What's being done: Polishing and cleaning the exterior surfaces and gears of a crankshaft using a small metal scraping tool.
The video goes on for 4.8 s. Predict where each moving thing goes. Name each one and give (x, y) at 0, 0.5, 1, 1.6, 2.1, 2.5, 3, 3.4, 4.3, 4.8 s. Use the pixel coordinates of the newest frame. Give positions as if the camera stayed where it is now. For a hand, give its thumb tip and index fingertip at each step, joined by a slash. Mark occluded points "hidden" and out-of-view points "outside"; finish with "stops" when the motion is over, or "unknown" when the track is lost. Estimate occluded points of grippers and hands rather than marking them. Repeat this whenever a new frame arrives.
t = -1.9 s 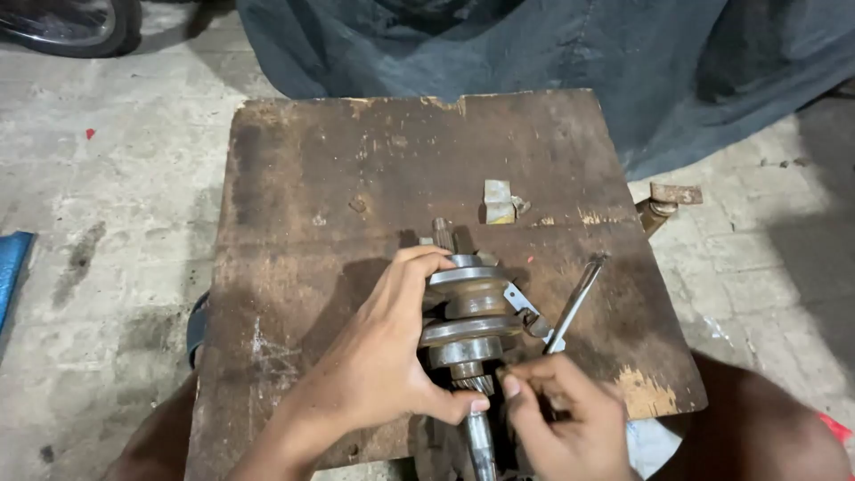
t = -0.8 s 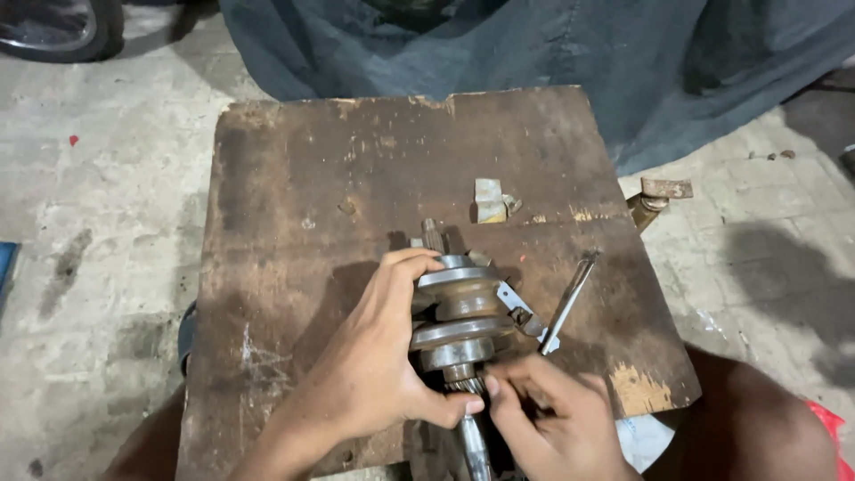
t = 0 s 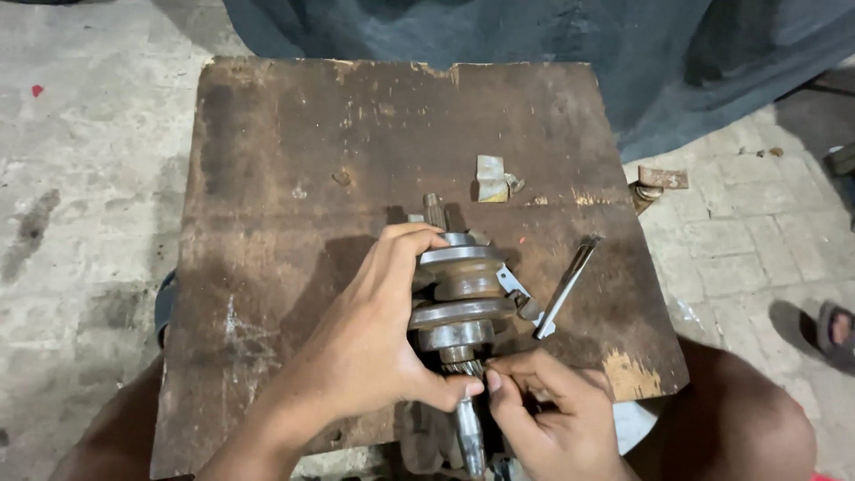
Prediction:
small thin metal scraper: (486, 366) (485, 365) (480, 355) (478, 353) (476, 351) (476, 350) (475, 349) (475, 362) (483, 376) (487, 382)
left hand: (475, 393)/(444, 246) (479, 393)/(443, 247) (479, 393)/(446, 246) (476, 393)/(447, 246) (479, 392)/(452, 246) (480, 398)/(453, 248) (477, 399)/(449, 249) (476, 396)/(446, 245) (461, 398)/(447, 245) (451, 396)/(436, 248)
right hand: (493, 378)/(493, 383) (494, 382)/(497, 390) (492, 370)/(490, 375) (489, 370)/(486, 370) (489, 368)/(487, 373) (488, 367)/(492, 379) (488, 363)/(492, 370) (493, 381)/(487, 385) (483, 419)/(481, 427) (500, 389)/(496, 384)

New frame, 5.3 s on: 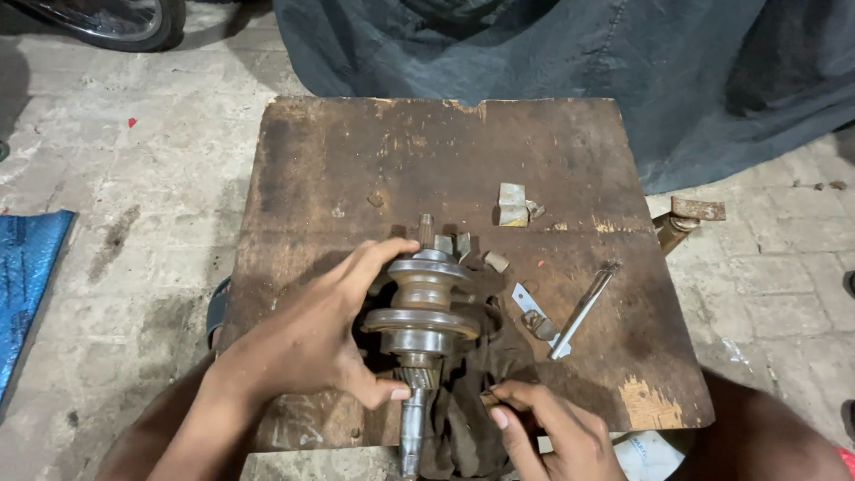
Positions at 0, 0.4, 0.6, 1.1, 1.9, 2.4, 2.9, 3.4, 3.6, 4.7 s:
steel crankshaft with helical gear: (421, 325) (404, 325) (401, 325) (401, 324) (438, 322) (467, 318) (472, 326) (480, 324) stops
small thin metal scraper: (489, 398) (474, 417) (472, 427) (477, 422) (463, 374) (494, 362) (490, 360) (501, 365) (499, 358) (496, 351)
left hand: (403, 395)/(419, 248) (387, 398)/(406, 252) (381, 398)/(403, 257) (383, 396)/(398, 257) (436, 401)/(426, 248) (484, 390)/(445, 251) (501, 403)/(458, 261) (491, 399)/(464, 265) (495, 401)/(465, 265) (500, 391)/(463, 256)
right hand: (499, 411)/(496, 399) (489, 411)/(484, 411) (484, 418)/(481, 422) (484, 414)/(480, 409) (477, 382)/(471, 372) (502, 367)/(497, 366) (501, 366)/(496, 367) (511, 373)/(504, 376) (509, 365)/(502, 366) (506, 356)/(498, 353)

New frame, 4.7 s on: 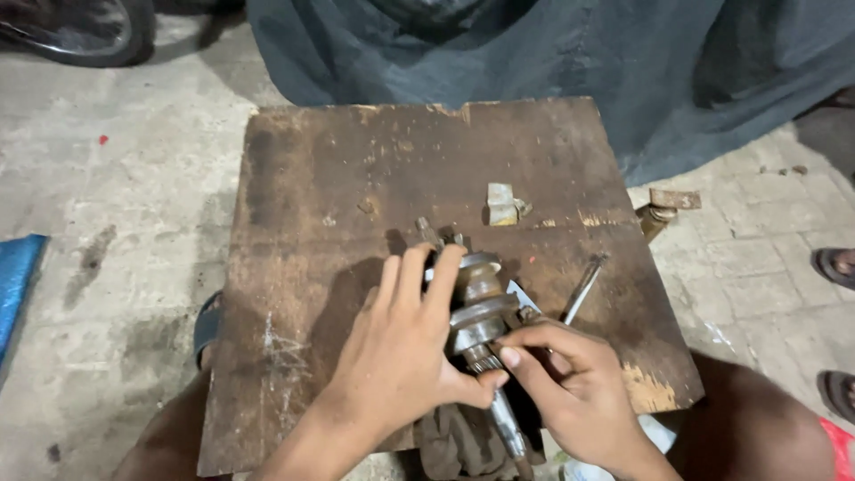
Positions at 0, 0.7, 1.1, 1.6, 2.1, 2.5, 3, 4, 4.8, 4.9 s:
steel crankshaft with helical gear: (478, 317) (474, 316) (474, 317) (475, 316) (466, 319) (465, 319) (463, 319) (422, 324) (456, 322) (464, 324)
small thin metal scraper: (496, 347) (501, 357) (494, 352) (492, 349) (490, 361) (491, 361) (483, 356) (489, 464) (467, 370) (475, 364)
left hand: (502, 387)/(458, 256) (493, 385)/(456, 256) (489, 386)/(457, 254) (490, 384)/(458, 255) (485, 385)/(451, 257) (479, 386)/(453, 258) (474, 386)/(450, 255) (411, 392)/(412, 253) (462, 393)/(452, 253) (472, 396)/(462, 251)
right hand: (505, 352)/(498, 349) (512, 365)/(503, 361) (506, 361)/(497, 356) (502, 357)/(493, 349) (501, 366)/(495, 365) (498, 370)/(489, 364) (493, 360)/(485, 359) (519, 459)/(489, 453) (475, 373)/(475, 371) (485, 366)/(481, 374)

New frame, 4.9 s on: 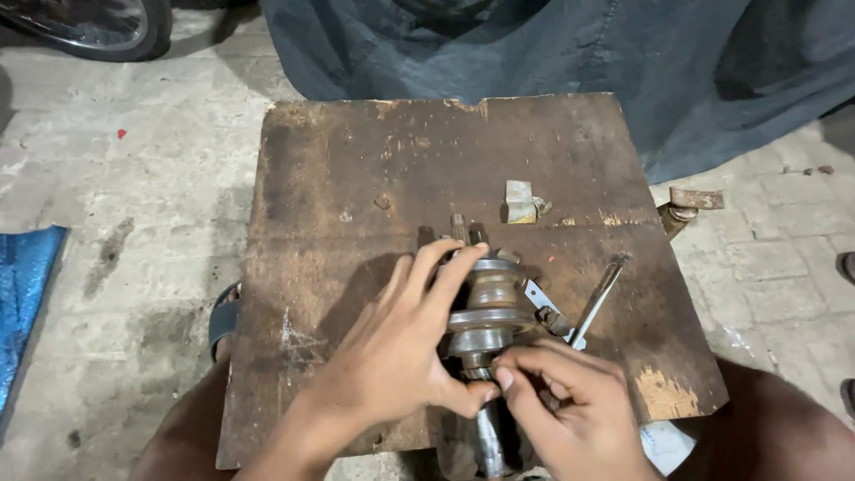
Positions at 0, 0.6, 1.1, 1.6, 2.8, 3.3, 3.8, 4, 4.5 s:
small thin metal scraper: (494, 366) (510, 368) (514, 384) (511, 377) (512, 380) (505, 374) (505, 375) (499, 370) (500, 365)
left hand: (491, 399)/(483, 251) (506, 396)/(491, 255) (502, 396)/(491, 255) (505, 399)/(494, 259) (499, 392)/(484, 254) (502, 392)/(486, 256) (503, 393)/(489, 257) (505, 394)/(489, 259) (509, 388)/(493, 255)
right hand: (504, 368)/(500, 376) (518, 375)/(513, 373) (522, 384)/(518, 387) (518, 384)/(509, 382) (520, 383)/(516, 381) (511, 379)/(501, 375) (513, 381)/(506, 380) (509, 375)/(497, 371) (511, 368)/(502, 369)

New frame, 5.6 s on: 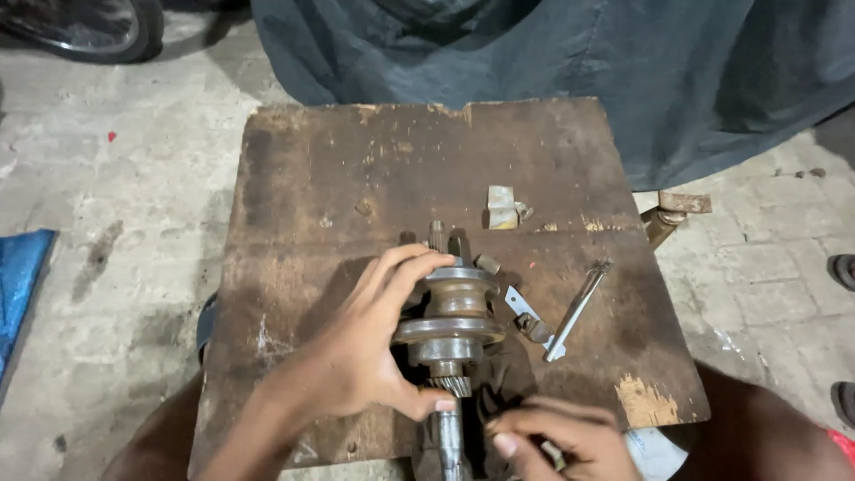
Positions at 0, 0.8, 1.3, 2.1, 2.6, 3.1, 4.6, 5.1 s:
steel crankshaft with helical gear: (449, 334) (404, 337) (405, 336) (407, 337) (414, 337) (427, 336) stops
small thin metal scraper: (490, 430) (478, 446) (501, 446) (493, 412) (449, 390) (446, 385) (457, 390) (455, 385)
left hand: (453, 411)/(450, 261) (389, 408)/(396, 259) (391, 408)/(395, 262) (415, 418)/(396, 260) (426, 411)/(410, 265) (441, 416)/(414, 259) stops
right hand: (497, 441)/(487, 428) (486, 443)/(480, 444) (503, 454)/(508, 461) (506, 409)/(494, 416) (459, 393)/(457, 393) (455, 392)/(451, 390) (464, 397)/(468, 409) (460, 388)/(464, 405)

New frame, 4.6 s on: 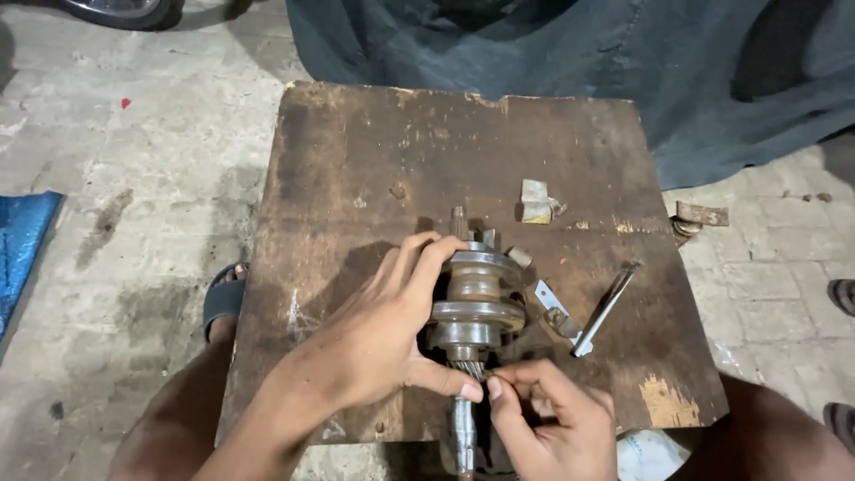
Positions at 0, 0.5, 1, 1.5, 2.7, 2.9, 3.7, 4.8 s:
small thin metal scraper: (489, 375) (487, 371) (487, 364) (482, 351) (484, 355) (485, 356) (491, 378) (491, 357)
right hand: (496, 383)/(499, 395) (492, 375)/(495, 392) (489, 374)/(489, 382) (487, 362)/(489, 369) (490, 364)/(496, 386) (492, 366)/(502, 389) (493, 383)/(507, 411) (498, 362)/(514, 389)

